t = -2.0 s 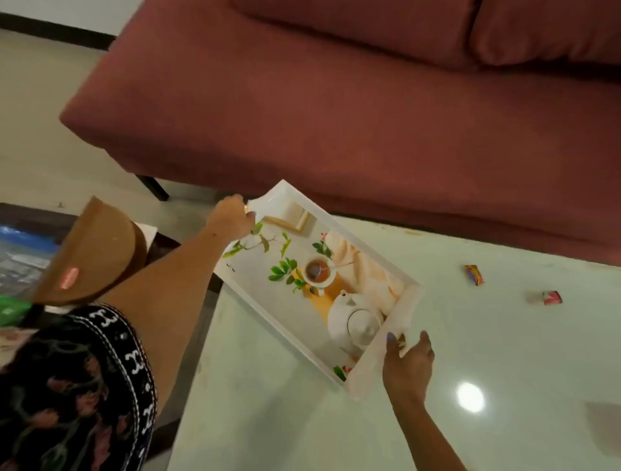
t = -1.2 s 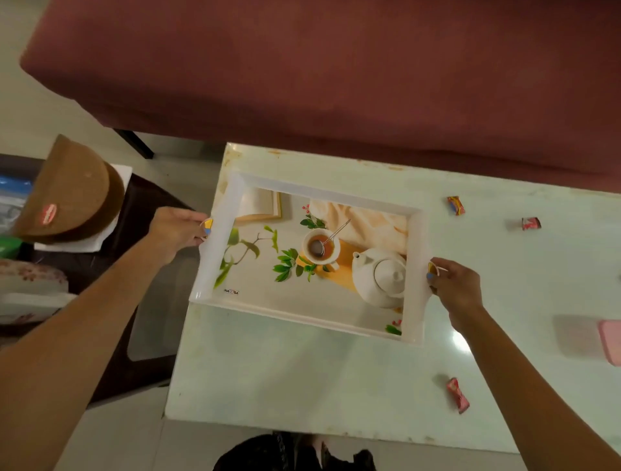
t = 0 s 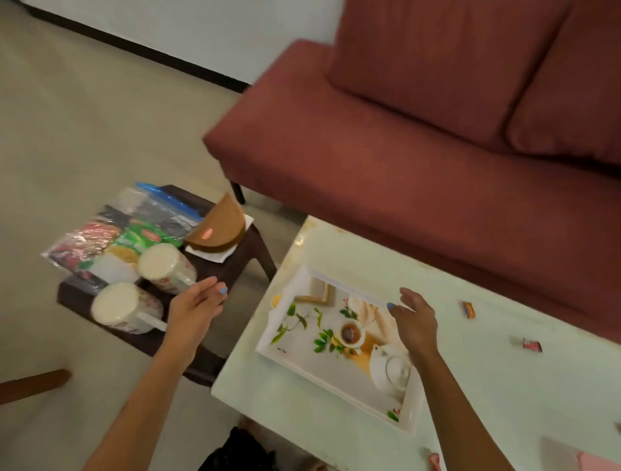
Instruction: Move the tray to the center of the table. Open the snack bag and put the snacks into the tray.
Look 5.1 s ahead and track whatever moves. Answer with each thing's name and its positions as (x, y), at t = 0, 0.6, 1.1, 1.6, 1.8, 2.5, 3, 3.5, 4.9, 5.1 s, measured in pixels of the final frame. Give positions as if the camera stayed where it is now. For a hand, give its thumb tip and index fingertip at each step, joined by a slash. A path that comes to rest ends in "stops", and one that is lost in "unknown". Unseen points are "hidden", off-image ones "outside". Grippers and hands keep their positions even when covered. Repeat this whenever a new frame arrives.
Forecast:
clear zip bag with blue seal: (124, 236) (124, 236) (142, 252) (124, 217) (140, 191) (332, 243) (335, 332) (332, 315) (344, 332) (355, 333)
black and orange snack packet: (85, 244) (85, 244) (89, 238) (61, 200) (68, 168) hidden hidden hidden (339, 336) (355, 346)
green soya sticks packet: (131, 247) (131, 247) (149, 262) (129, 228) (140, 207) (345, 324) (310, 401) hidden (327, 374) (329, 359)
left hand: (225, 290)/(218, 280) (44, 272)/(37, 283) (76, 267)/(72, 289) (56, 257)/(53, 257) (69, 233)/(65, 234) (320, 204)/(322, 225) (368, 296)/(359, 301) (358, 320)/(344, 322) (289, 331)/(294, 316) (315, 340)/(319, 304)
right hand: (392, 305)/(400, 289) (167, 201)/(176, 197) (159, 208)/(178, 199) (127, 167)/(130, 172) (133, 133)/(134, 143) (325, 228)/(318, 231) (369, 291)/(366, 305) (355, 304)/(350, 308) (442, 346)/(427, 325) (424, 360)/(438, 312)

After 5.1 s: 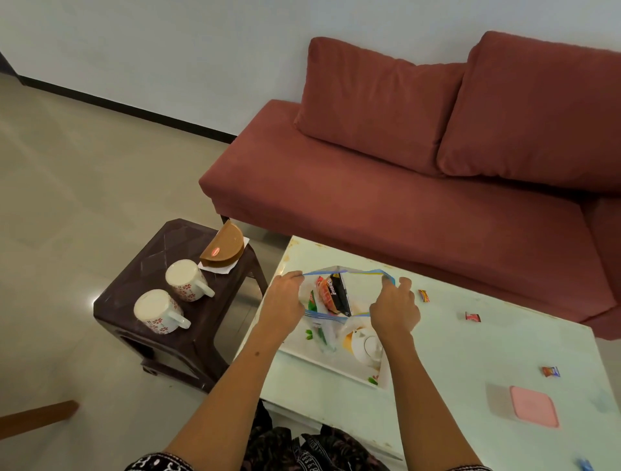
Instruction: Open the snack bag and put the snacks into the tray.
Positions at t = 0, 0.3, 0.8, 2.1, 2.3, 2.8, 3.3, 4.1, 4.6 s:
clear zip bag with blue seal: (335, 304) (325, 309) (328, 328) (346, 298) (347, 301) (357, 313) (346, 310) (336, 291) (341, 295)
black and orange snack packet: (332, 294) (321, 294) (316, 310) (379, 355) (389, 356) (397, 360) stops
green soya sticks packet: (318, 320) (308, 338) (294, 359) (323, 311) (324, 314) (332, 322) (335, 311) (395, 301) (389, 323)
left hand: (308, 292)/(308, 273) (316, 298)/(315, 276) (299, 311)/(305, 286) (314, 290)/(312, 279) (316, 294)/(314, 275) (329, 300)/(326, 274) (324, 300)/(320, 278) (310, 286)/(305, 270) (312, 287)/(309, 266)
right hand: (377, 307)/(384, 277) (343, 325)/(344, 310) (311, 320)/(324, 325) (408, 361)/(401, 353) (418, 353)/(412, 351) (335, 325)/(347, 324) (337, 304)/(344, 312) (405, 294)/(397, 294) (417, 321)/(416, 316)

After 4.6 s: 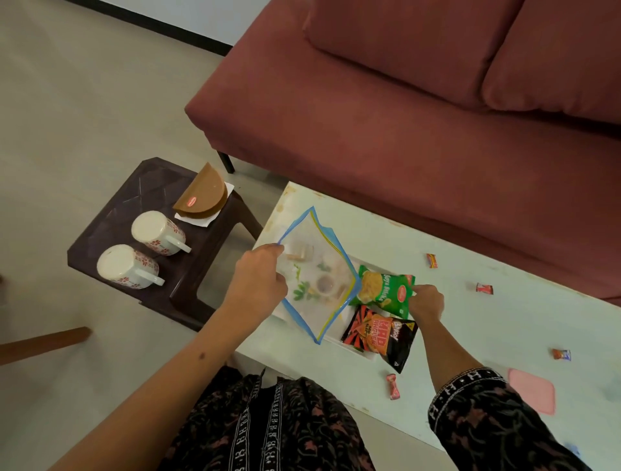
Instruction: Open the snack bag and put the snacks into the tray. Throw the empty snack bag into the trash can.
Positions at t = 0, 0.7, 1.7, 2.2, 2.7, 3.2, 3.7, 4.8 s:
clear zip bag with blue seal: (315, 277) (342, 260) (337, 309) outside outside outside outside outside
left hand: (278, 267)/(279, 238) (294, 263)/(307, 262) (318, 356)/(316, 324) outside outside outside outside outside
right hand: (414, 298)/(415, 290) (340, 283)/(333, 281) (345, 346)/(311, 341) outside outside outside outside outside

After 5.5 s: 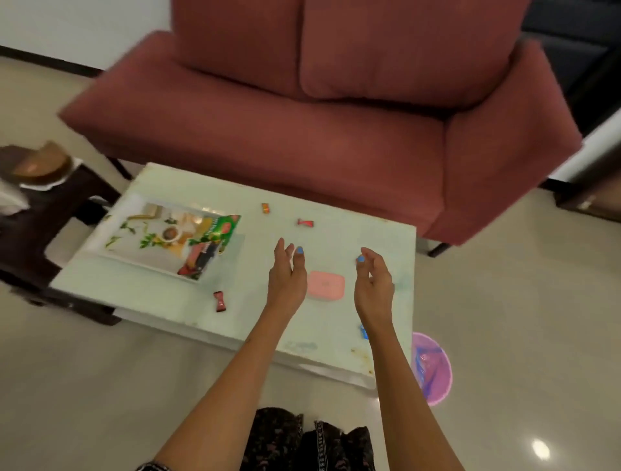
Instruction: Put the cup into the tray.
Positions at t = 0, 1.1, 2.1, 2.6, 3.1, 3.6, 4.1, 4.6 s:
white floral mug: (8, 198) (8, 198) outside (18, 243) (16, 238) (94, 237) (154, 254) (172, 262)
white floral mug: outside outside outside outside outside (72, 194) (147, 216) (164, 223)
left hand: (297, 247)/(282, 235) outside outside outside outside (50, 225)/(45, 203) (125, 242)/(125, 220) (152, 248)/(148, 228)
right hand: (364, 258)/(363, 249) (19, 204)/(24, 202) outside outside outside (63, 202)/(55, 181) (145, 220)/(137, 205) (162, 230)/(153, 213)

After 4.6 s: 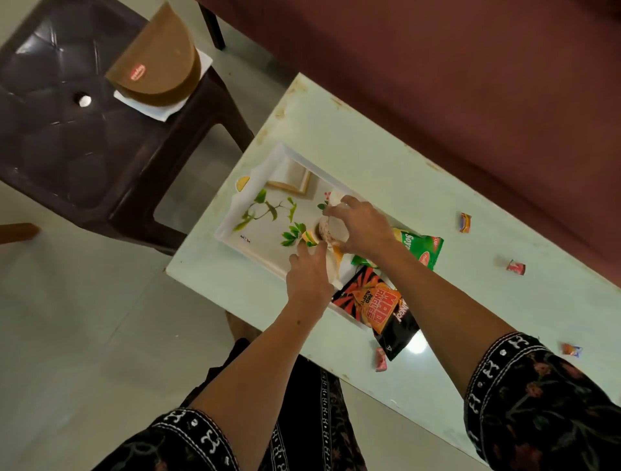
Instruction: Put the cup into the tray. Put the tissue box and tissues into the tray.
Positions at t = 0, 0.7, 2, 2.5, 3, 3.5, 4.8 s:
brown semicircular tissue holder: (157, 60) (157, 60) (162, 58) (122, 23) (216, 129) (276, 201) (275, 204)
white folded tissue: (160, 105) (160, 105) (160, 105) (160, 105) (160, 105) (160, 105) (176, 84)
left hand: (329, 285)/(322, 241) (319, 290)/(289, 241) (94, 93)/(82, 60) (94, 55)/(90, 31) (192, 134)/(193, 141) (259, 217)/(264, 211) (134, 76)/(117, 65)
right hand: (339, 248)/(326, 210) (351, 246)/(355, 207) (141, 60)/(173, 81) (102, 27)/(105, 38) (209, 120)/(221, 125) (275, 217)/(285, 203) (160, 97)/(190, 98)

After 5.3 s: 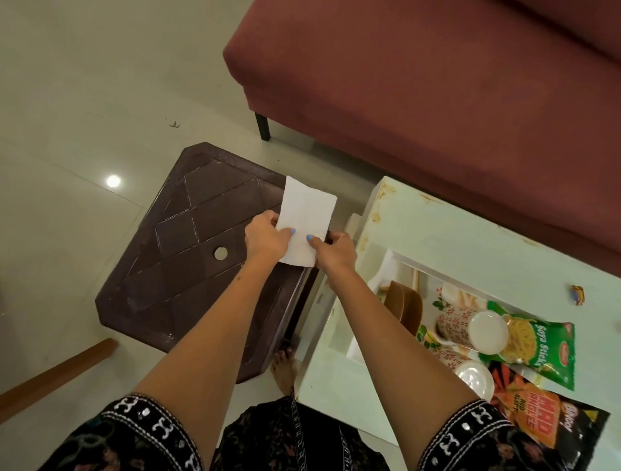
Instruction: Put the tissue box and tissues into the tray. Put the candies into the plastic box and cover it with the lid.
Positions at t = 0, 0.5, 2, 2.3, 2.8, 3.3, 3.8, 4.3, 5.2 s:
white printed serving tray: (437, 336) (437, 336) (437, 336) (437, 336) (437, 336) (443, 339) (447, 343) (504, 370) (547, 384)
black and orange snack packet: (543, 416) (543, 416) (543, 416) (543, 416) (543, 416) (559, 422) (563, 430) outside outside
green soya sticks packet: (534, 346) (534, 346) (534, 346) (534, 346) (534, 346) (536, 346) (543, 352) (614, 384) outside
white floral mug: (466, 377) (466, 377) (466, 377) (466, 377) (466, 377) (464, 380) (469, 386) (531, 421) (571, 427)
white floral mug: (474, 329) (474, 329) (474, 329) (474, 329) (474, 329) (480, 330) (485, 335) (550, 363) (588, 377)
brown semicircular tissue holder: (403, 308) (403, 308) (403, 308) (403, 308) (403, 308) (402, 323) (405, 326) (456, 354) (505, 371)
white folded tissue: (305, 220) (391, 285) (400, 330) (399, 333) (399, 333) (400, 332) (403, 336) (458, 364) (511, 383)
left hand: (292, 229)/(282, 224) (373, 301)/(374, 290) (389, 362)/(385, 347) (379, 358)/(380, 344) (363, 313)/(359, 304) (367, 307)/(358, 296) (373, 308)/(365, 295) (424, 338)/(415, 321) (469, 356)/(481, 351)
right hand: (309, 236)/(325, 237) (394, 300)/(399, 303) (409, 361)/(413, 351) (485, 381)/(478, 379) (608, 425)/(598, 417) (568, 395)/(538, 388) (561, 390)/(554, 399) outside outside

